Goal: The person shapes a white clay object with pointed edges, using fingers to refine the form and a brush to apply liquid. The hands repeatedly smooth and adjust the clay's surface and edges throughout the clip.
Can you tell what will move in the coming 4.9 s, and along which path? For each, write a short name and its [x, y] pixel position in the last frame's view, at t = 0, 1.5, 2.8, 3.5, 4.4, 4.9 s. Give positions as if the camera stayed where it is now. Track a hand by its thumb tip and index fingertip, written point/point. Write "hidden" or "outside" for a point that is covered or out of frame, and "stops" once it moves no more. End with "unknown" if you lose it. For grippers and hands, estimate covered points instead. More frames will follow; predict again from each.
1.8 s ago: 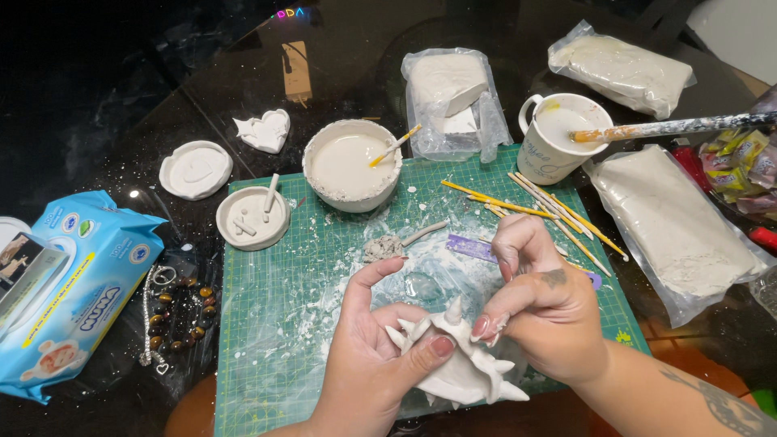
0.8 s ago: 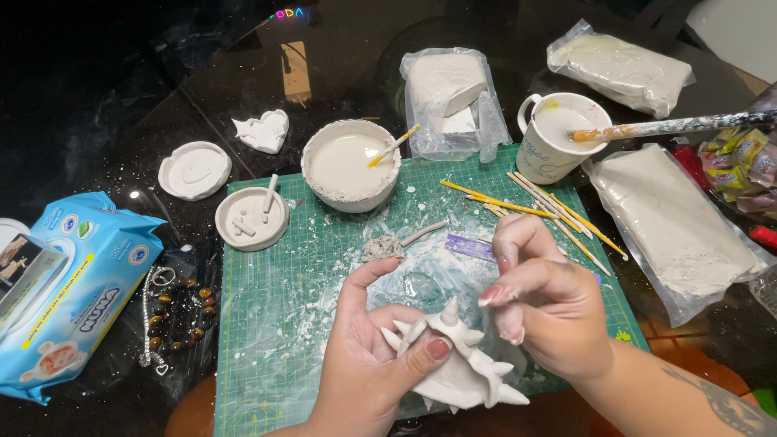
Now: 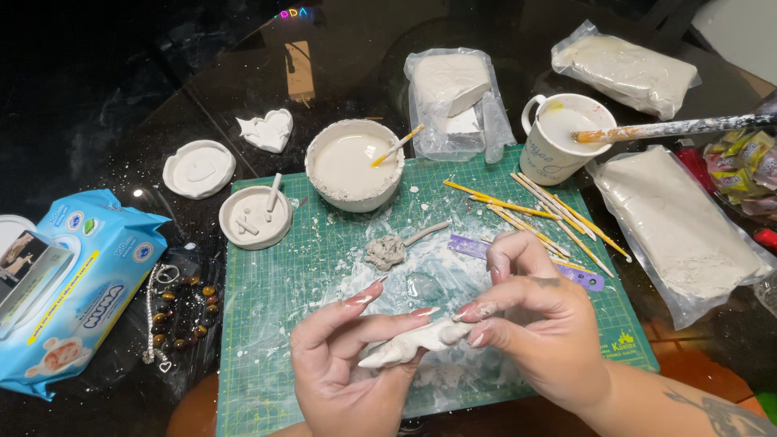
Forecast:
white spiked clay dish: [419, 342] [425, 340] [425, 343] [427, 345] [431, 329] [441, 335]
left hand: [423, 345]/[358, 314] [431, 351]/[353, 337] [434, 356]/[357, 336] [432, 355]/[354, 332] [420, 309]/[374, 259] [432, 316]/[387, 265]
right hand: [472, 332]/[468, 311] [488, 319]/[472, 301] [495, 316]/[481, 305] [498, 326]/[469, 301] [556, 234]/[536, 233] [462, 292]/[458, 292]

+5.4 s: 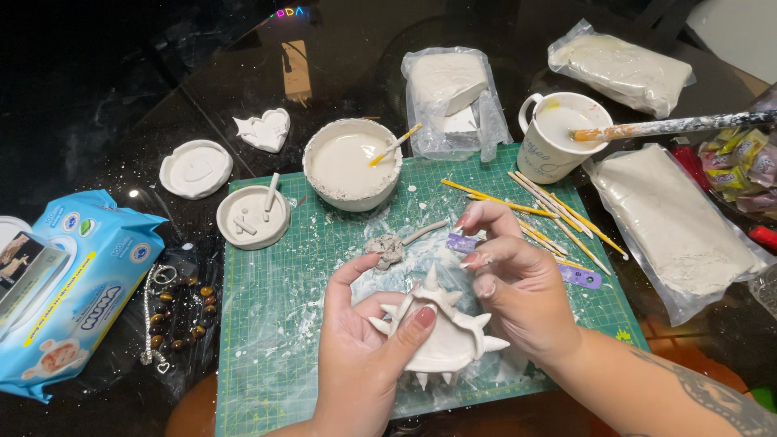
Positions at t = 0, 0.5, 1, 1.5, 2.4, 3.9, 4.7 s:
white spiked clay dish: [438, 333] [440, 334] [441, 336] [440, 337] [417, 348] [421, 331] [418, 320]
left hand: [429, 313]/[380, 260] [430, 315]/[382, 262] [429, 316]/[381, 261] [429, 319]/[378, 262] [426, 353]/[356, 331] [407, 309]/[355, 258] [414, 305]/[358, 263]
right hand: [475, 284]/[469, 278] [462, 283]/[463, 294] [462, 290]/[460, 295] [485, 283]/[473, 275] [476, 337]/[458, 313] [556, 239]/[536, 282] [485, 247]/[485, 249]

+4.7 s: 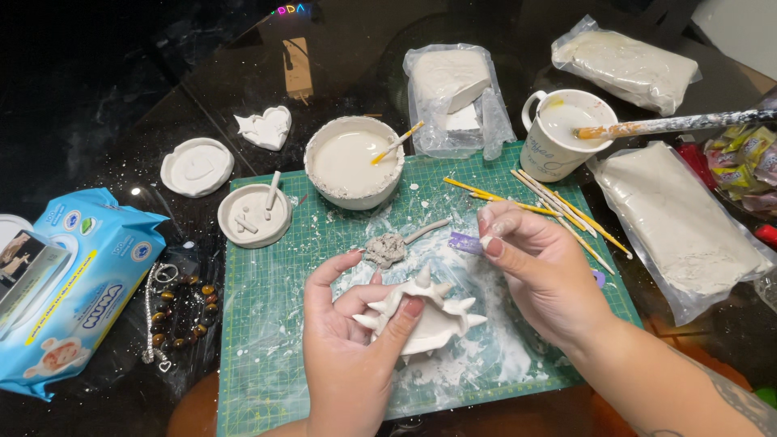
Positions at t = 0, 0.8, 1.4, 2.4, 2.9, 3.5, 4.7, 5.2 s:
white spiked clay dish: [420, 318] [408, 304] [410, 304] [407, 305] [405, 301] [405, 301] [434, 344] [436, 342]
left hand: [417, 303]/[360, 261] [403, 288]/[352, 254] [405, 292]/[354, 257] [401, 292]/[348, 255] [400, 289]/[349, 253] [400, 291]/[349, 258] [420, 318]/[377, 257] [422, 316]/[381, 255]
right hand: [488, 245]/[488, 247] [363, 166]/[364, 158] [356, 168]/[360, 165] [349, 164]/[368, 158] [444, 227]/[428, 229] [425, 271]/[426, 263] [449, 305]/[460, 315] [448, 298]/[454, 310]

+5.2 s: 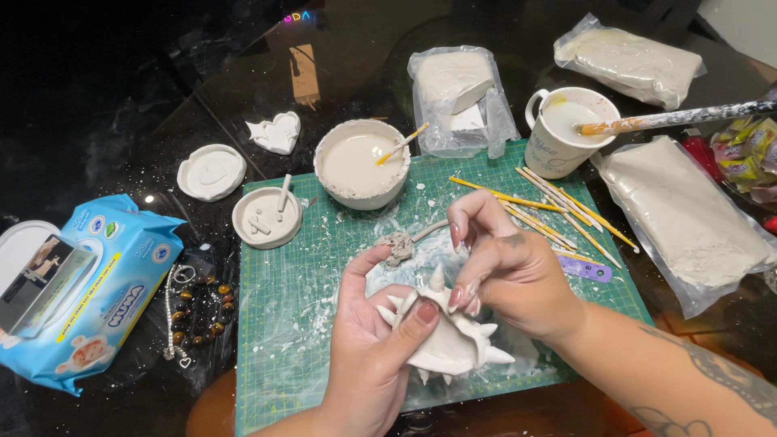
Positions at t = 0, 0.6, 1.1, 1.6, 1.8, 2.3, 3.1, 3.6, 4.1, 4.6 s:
white spiked clay dish: [443, 334] [444, 336] [440, 331] [440, 330] [440, 330] [438, 326] [439, 322] [413, 310] [407, 330] [406, 333]
left hand: [429, 308]/[389, 251] [429, 310]/[391, 252] [428, 310]/[382, 254] [428, 312]/[383, 258] [428, 310]/[381, 258] [425, 308]/[380, 257] [424, 308]/[376, 257] [413, 309]/[349, 281] [411, 321]/[349, 311] [411, 322]/[348, 315]
right hand: [454, 289]/[460, 301] [452, 298]/[453, 302] [470, 282]/[469, 284] [449, 287]/[452, 298] [462, 279]/[469, 288] [442, 283]/[449, 290] [465, 278]/[471, 287] [459, 322]/[437, 268] [454, 317]/[448, 305] [452, 339]/[444, 312]

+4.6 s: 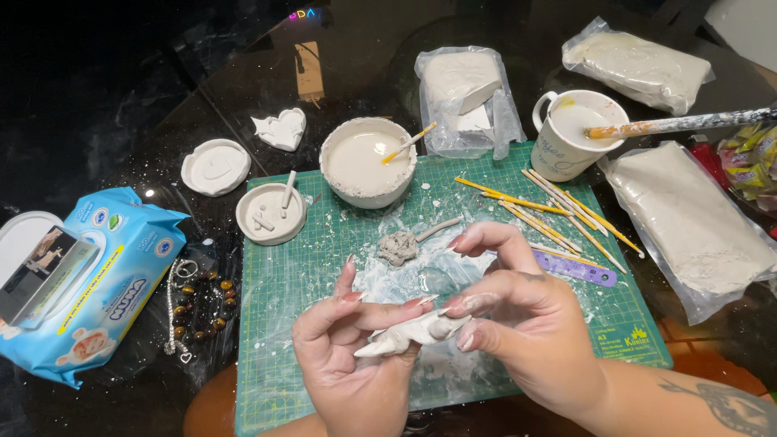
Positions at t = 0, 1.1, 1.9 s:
white spiked clay dish: [414, 333] [421, 325] [426, 310]
left hand: [419, 322]/[356, 313] [415, 320]/[352, 310] [412, 286]/[373, 248]
right hand: [460, 340]/[453, 313] [545, 268]/[526, 273] [506, 229]/[485, 234]

